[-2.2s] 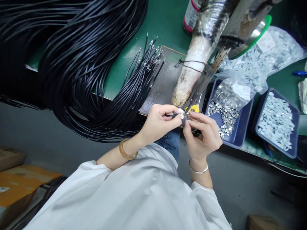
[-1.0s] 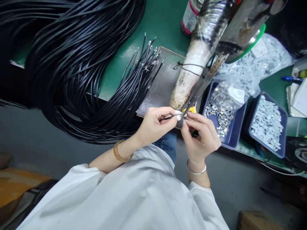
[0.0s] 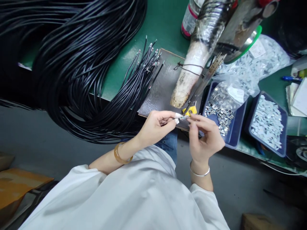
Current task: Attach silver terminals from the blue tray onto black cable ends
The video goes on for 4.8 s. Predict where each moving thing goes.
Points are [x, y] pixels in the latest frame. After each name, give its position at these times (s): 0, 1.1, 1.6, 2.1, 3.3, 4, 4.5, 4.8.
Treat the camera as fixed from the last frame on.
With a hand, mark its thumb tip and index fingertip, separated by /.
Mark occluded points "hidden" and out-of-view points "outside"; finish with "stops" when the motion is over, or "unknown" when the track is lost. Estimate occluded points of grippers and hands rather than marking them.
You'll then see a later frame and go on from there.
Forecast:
black cable: [168, 119] [168, 119] [168, 119] [182, 149] hidden hidden hidden hidden
silver terminal: [186, 118] [186, 117] [185, 119] [190, 150] hidden hidden hidden hidden
silver terminal: hidden hidden hidden hidden [205, 126] [187, 126] [183, 125] [184, 124]
left hand: [180, 120]/[183, 123] [183, 120]/[183, 121] [183, 120]/[184, 121] [178, 145]/[180, 143] [184, 129]/[182, 133] [181, 128]/[184, 130] [184, 128]/[177, 129] [184, 126]/[180, 125]
right hand: [192, 126]/[192, 125] [185, 124]/[187, 125] [184, 124]/[187, 126] unknown

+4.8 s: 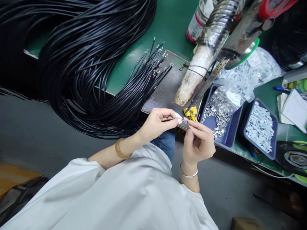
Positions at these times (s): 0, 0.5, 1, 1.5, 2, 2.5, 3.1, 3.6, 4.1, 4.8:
silver terminal: [186, 121] [185, 118] [190, 117] [187, 116] [187, 115] stops
left hand: [186, 123]/[182, 123] [184, 118]/[184, 120] [183, 121]/[184, 121] [184, 118]/[186, 118] [184, 118]/[184, 117] [184, 116]/[184, 116] [184, 118]/[183, 117] [188, 118]/[184, 116] [184, 117]/[183, 117] [183, 117]/[182, 117]
right hand: [190, 128]/[190, 126] [185, 125]/[185, 125] [190, 121]/[191, 123] [187, 123]/[188, 124] [186, 122]/[187, 122] [186, 122]/[187, 121] [185, 122]/[187, 122] [185, 120]/[187, 120] [185, 121]/[186, 121] [185, 121]/[186, 123]

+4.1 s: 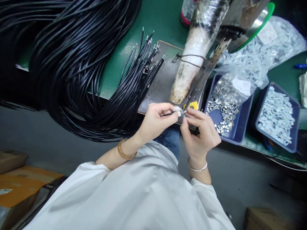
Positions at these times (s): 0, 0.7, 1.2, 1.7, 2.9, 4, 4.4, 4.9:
black cable: [168, 114] [166, 114] [168, 114] [168, 120] [162, 119] [165, 116] [167, 114] [165, 122]
silver terminal: [185, 112] [183, 112] [186, 111] [186, 118] [183, 119] [184, 113] [186, 111] [189, 119]
left hand: [183, 116]/[181, 115] [182, 116]/[180, 116] [182, 116]/[181, 116] [181, 122]/[182, 122] [174, 123]/[172, 123] [179, 118]/[183, 115] [180, 116]/[182, 113] [177, 123]/[175, 127]
right hand: [184, 120]/[184, 121] [184, 120]/[185, 122] [186, 121]/[187, 122] [216, 129]/[212, 128] [188, 116]/[198, 125] [185, 122]/[187, 124] [187, 120]/[189, 123] [190, 122]/[191, 120]

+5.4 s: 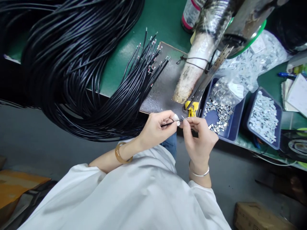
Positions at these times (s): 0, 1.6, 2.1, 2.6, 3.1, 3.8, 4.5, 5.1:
black cable: hidden hidden hidden [119, 77] [131, 82] [173, 121] [174, 127] [169, 116]
silver terminal: [185, 119] [186, 134] hidden hidden hidden hidden hidden hidden
silver terminal: hidden hidden hidden [215, 119] [216, 117] [190, 120] [188, 128] [186, 118]
left hand: [178, 124]/[178, 127] [180, 132]/[183, 135] [148, 87]/[144, 84] [126, 85]/[126, 97] [143, 85]/[140, 84] [192, 126]/[184, 125] [190, 133]/[184, 136] [185, 121]/[184, 119]
right hand: [183, 123]/[184, 123] [210, 129]/[206, 129] [218, 117]/[221, 118] [214, 121]/[217, 121] [214, 119]/[218, 121] [191, 121]/[190, 121] [188, 125]/[187, 127] [189, 125]/[190, 125]

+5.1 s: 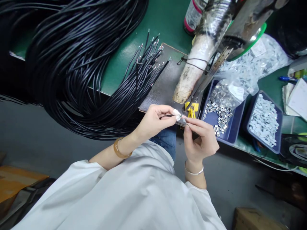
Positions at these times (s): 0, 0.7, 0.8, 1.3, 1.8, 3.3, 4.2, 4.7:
black cable: [168, 116] [170, 114] [170, 114] [170, 113] [169, 114] [169, 113] [170, 120] [170, 123]
silver terminal: [185, 118] [187, 112] [187, 112] [187, 112] [187, 112] [186, 112] [188, 116] [185, 121]
left hand: [184, 121]/[183, 120] [182, 116]/[185, 118] [181, 115]/[185, 117] [182, 114]/[186, 115] [181, 116]/[187, 117] [181, 114]/[184, 117] [179, 121]/[186, 122] [179, 124]/[183, 124]
right hand: [188, 126]/[189, 125] [186, 121]/[187, 122] [186, 121]/[187, 121] [186, 120]/[188, 120] [186, 119]/[188, 119] [186, 118]/[187, 118] [192, 124]/[194, 120] [187, 122]/[186, 124]

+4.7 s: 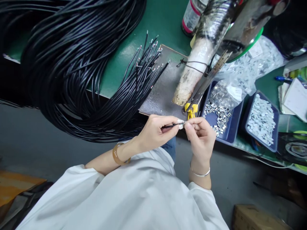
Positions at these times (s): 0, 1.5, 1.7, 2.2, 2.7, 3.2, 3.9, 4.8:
black cable: [171, 125] [172, 142] hidden hidden hidden hidden hidden hidden
black cable: hidden hidden hidden [138, 80] [171, 124] [171, 125] [170, 122] [171, 115]
silver terminal: [186, 123] [182, 146] hidden hidden hidden hidden hidden hidden
silver terminal: hidden hidden hidden [214, 113] [207, 126] [187, 123] [185, 122] [186, 113]
thin solder wire: hidden [232, 124] [220, 90] [218, 87] hidden hidden hidden hidden
left hand: [180, 126]/[183, 125] [177, 143]/[181, 139] [148, 96]/[150, 86] [147, 79]/[142, 71] [184, 131]/[183, 136] [184, 127]/[184, 127] [187, 124]/[182, 124] [183, 115]/[182, 119]
right hand: [187, 124]/[186, 125] [240, 137]/[270, 135] [214, 114]/[216, 117] [215, 113]/[217, 115] [209, 126]/[213, 130] [187, 125]/[186, 125] [202, 127]/[202, 124] [186, 121]/[188, 121]

